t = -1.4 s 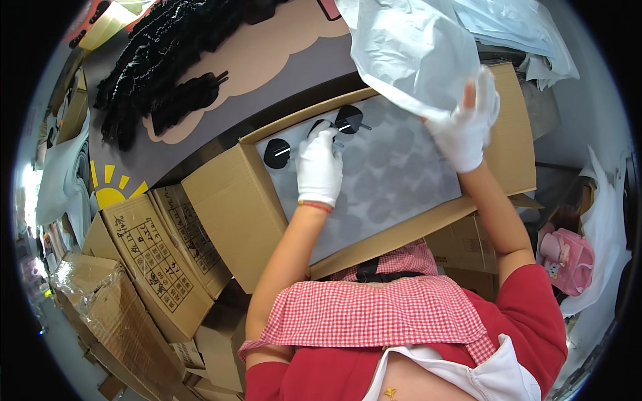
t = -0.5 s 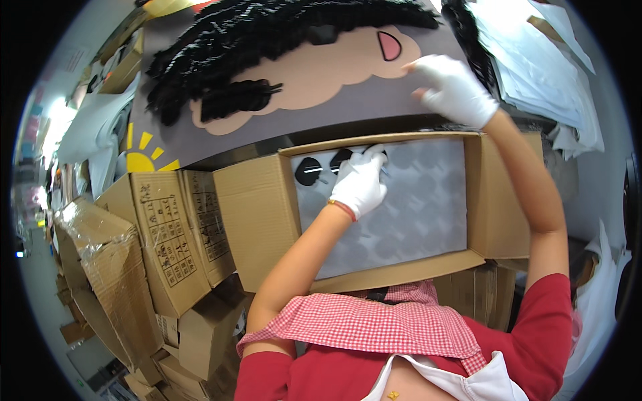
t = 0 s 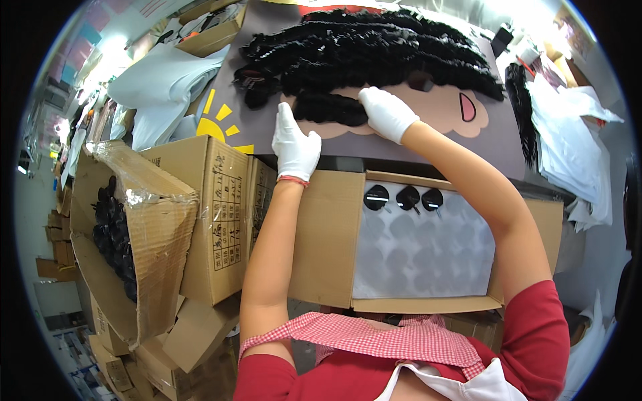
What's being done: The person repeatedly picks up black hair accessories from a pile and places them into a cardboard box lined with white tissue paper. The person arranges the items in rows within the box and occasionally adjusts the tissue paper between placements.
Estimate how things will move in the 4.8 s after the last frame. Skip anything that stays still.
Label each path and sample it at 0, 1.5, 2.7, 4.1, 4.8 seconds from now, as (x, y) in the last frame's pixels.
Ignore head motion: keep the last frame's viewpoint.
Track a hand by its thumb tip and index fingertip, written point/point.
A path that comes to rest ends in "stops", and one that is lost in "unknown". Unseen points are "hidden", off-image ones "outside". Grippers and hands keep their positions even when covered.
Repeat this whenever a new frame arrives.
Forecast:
stack of black lens-shaped pieces: (329, 109) (411, 273) (390, 292) (383, 307) (387, 322)
black lens-shaped piece: hidden hidden (470, 234) (486, 238) (486, 238)
left hand: (310, 132)/(281, 105) (412, 265)/(419, 236) (392, 255)/(408, 254) (388, 286)/(393, 283) (389, 298)/(406, 294)
right hand: (372, 110)/(369, 102) (428, 270)/(430, 261) (475, 246)/(480, 243) (396, 278)/(402, 271) (404, 276)/(411, 271)

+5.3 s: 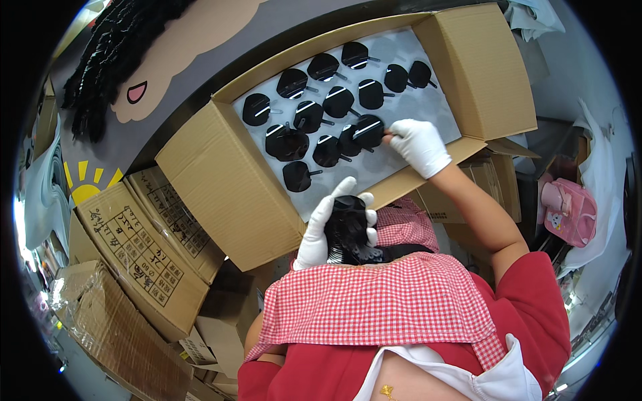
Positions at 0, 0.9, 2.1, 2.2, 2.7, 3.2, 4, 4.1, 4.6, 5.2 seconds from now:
stack of black lens-shaped pieces: (348, 229) (345, 204) (393, 167) (399, 165) (377, 169) (259, 237) (350, 182) (360, 167) (320, 181) (277, 186)
small bunch of black lens-shaped pieces: hidden hidden hidden hidden hidden (321, 200) (449, 127) (425, 132) (384, 160) (344, 180)
left hand: (325, 196)/(348, 181) (314, 166)/(340, 159) (381, 128)/(396, 134) (389, 125)/(401, 133) (391, 157)/(369, 126) (238, 214)/(237, 184) (370, 178)/(366, 145) (385, 157)/(370, 126) (320, 186)/(326, 178) (312, 183)/(306, 179)
right hand: (387, 139)/(390, 134) (297, 130)/(289, 126) (415, 91)/(406, 87) (416, 122)/(400, 114) (398, 176)/(400, 164) (344, 207)/(346, 196) (461, 133)/(466, 131) (439, 141)/(443, 137) (391, 173)/(388, 163) (366, 181)/(365, 174)

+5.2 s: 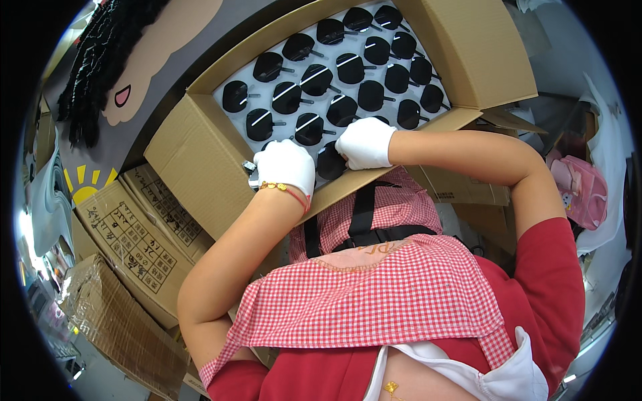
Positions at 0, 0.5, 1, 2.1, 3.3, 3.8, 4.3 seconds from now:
stack of black lens-shaped pieces: (263, 170) (270, 182) (300, 160) (344, 131) (254, 190) (303, 128) (301, 148)
small bunch of black lens-shaped pieces: (332, 160) (387, 129) hidden hidden hidden hidden hidden
left hand: (297, 165)/(292, 162) (312, 182)/(316, 177) (340, 171)/(340, 170) (303, 103)/(336, 91) (274, 199)/(246, 147) (285, 107)/(278, 94) (300, 129)/(278, 114)
right hand: (355, 160)/(355, 152) (397, 137)/(380, 121) (409, 54)/(402, 40) unknown

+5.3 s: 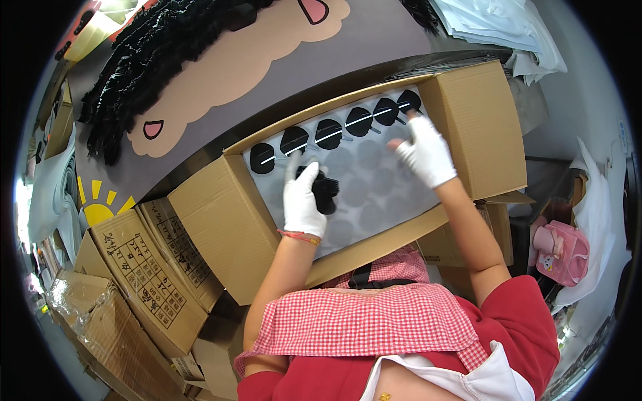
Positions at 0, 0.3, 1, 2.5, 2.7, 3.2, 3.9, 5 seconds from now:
stack of black lens-shaped pieces: (321, 190) (336, 210) (327, 236) (324, 257) (331, 244) (352, 227) (318, 249) hidden
small bunch of black lens-shaped pieces: hidden hidden hidden (373, 182) (408, 166) hidden hidden hidden
left hand: (316, 165)/(301, 153) (333, 188)/(324, 172) (318, 215)/(316, 202) (320, 238)/(317, 225) (328, 224)/(322, 209) (345, 207)/(342, 192) (342, 250)/(333, 208) (282, 89)/(270, 71)
right hand: (394, 141)/(409, 112) (347, 213)/(353, 204) (379, 161)/(383, 153) (386, 194)/(389, 187) (422, 177)/(426, 173) (364, 244)/(367, 232) (404, 216)/(408, 213) (320, 27)/(320, 17)

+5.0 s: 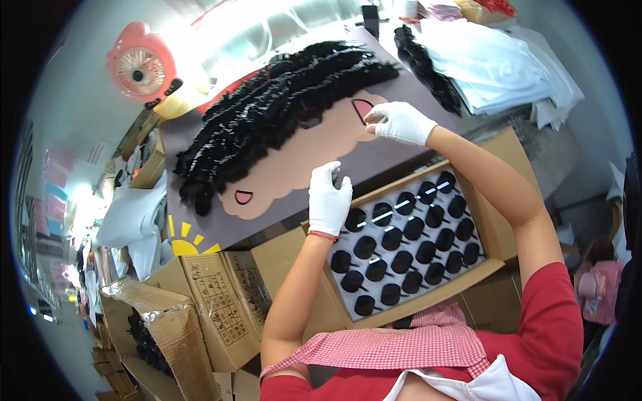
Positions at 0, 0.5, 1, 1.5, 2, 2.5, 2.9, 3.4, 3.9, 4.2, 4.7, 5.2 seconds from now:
white tissue sheet: hidden hidden hidden hidden hidden hidden hidden hidden hidden hidden (470, 54) (396, 242)
stack of black lens-shaped pieces: hidden hidden hidden (260, 114) (255, 114) (258, 115) (345, 151) (345, 159) (383, 180) (408, 208) (361, 261) (306, 304)
left hand: (346, 180)/(337, 165) (307, 156)/(304, 156) (263, 146)/(255, 142) (259, 125)/(246, 118) (256, 123)/(252, 117) (260, 115)/(254, 108) (360, 160)/(327, 139) (311, 136)/(312, 129) (338, 163)/(363, 144) (372, 189)/(399, 169) (327, 244)/(347, 221) (274, 289)/(295, 262)
right hand: (370, 130)/(370, 120) (322, 122)/(326, 128) (284, 94)/(292, 67) (272, 119)/(272, 93) (258, 119)/(259, 104) (265, 112)/(264, 103) (350, 154)/(345, 136) (327, 154)/(317, 149) (377, 153)/(380, 147) (443, 74)/(445, 75) (452, 50)/(449, 49) (428, 273)/(428, 269)

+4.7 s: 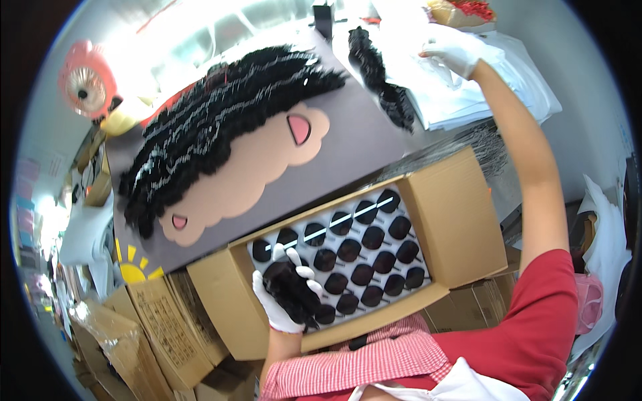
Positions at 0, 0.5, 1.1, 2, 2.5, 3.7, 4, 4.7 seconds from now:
white tissue sheet: (441, 60) (337, 263) (355, 262) (351, 275) (351, 271) (337, 259) stops
stack of black lens-shaped pieces: (291, 291) (240, 329) (295, 324) (300, 311) (293, 299) (292, 268) stops
left hand: (256, 272)/(277, 248) (209, 313)/(226, 288) (278, 295)/(293, 290) (282, 286)/(310, 281) (275, 283)/(288, 273) (275, 245)/(284, 243) stops
right hand: (420, 54)/(417, 53) (370, 297)/(371, 293) (391, 219)/(422, 187) (399, 223)/(398, 217) (442, 237)/(443, 218) (384, 233)/(391, 198) (386, 281)/(381, 273) (391, 278)/(390, 272)

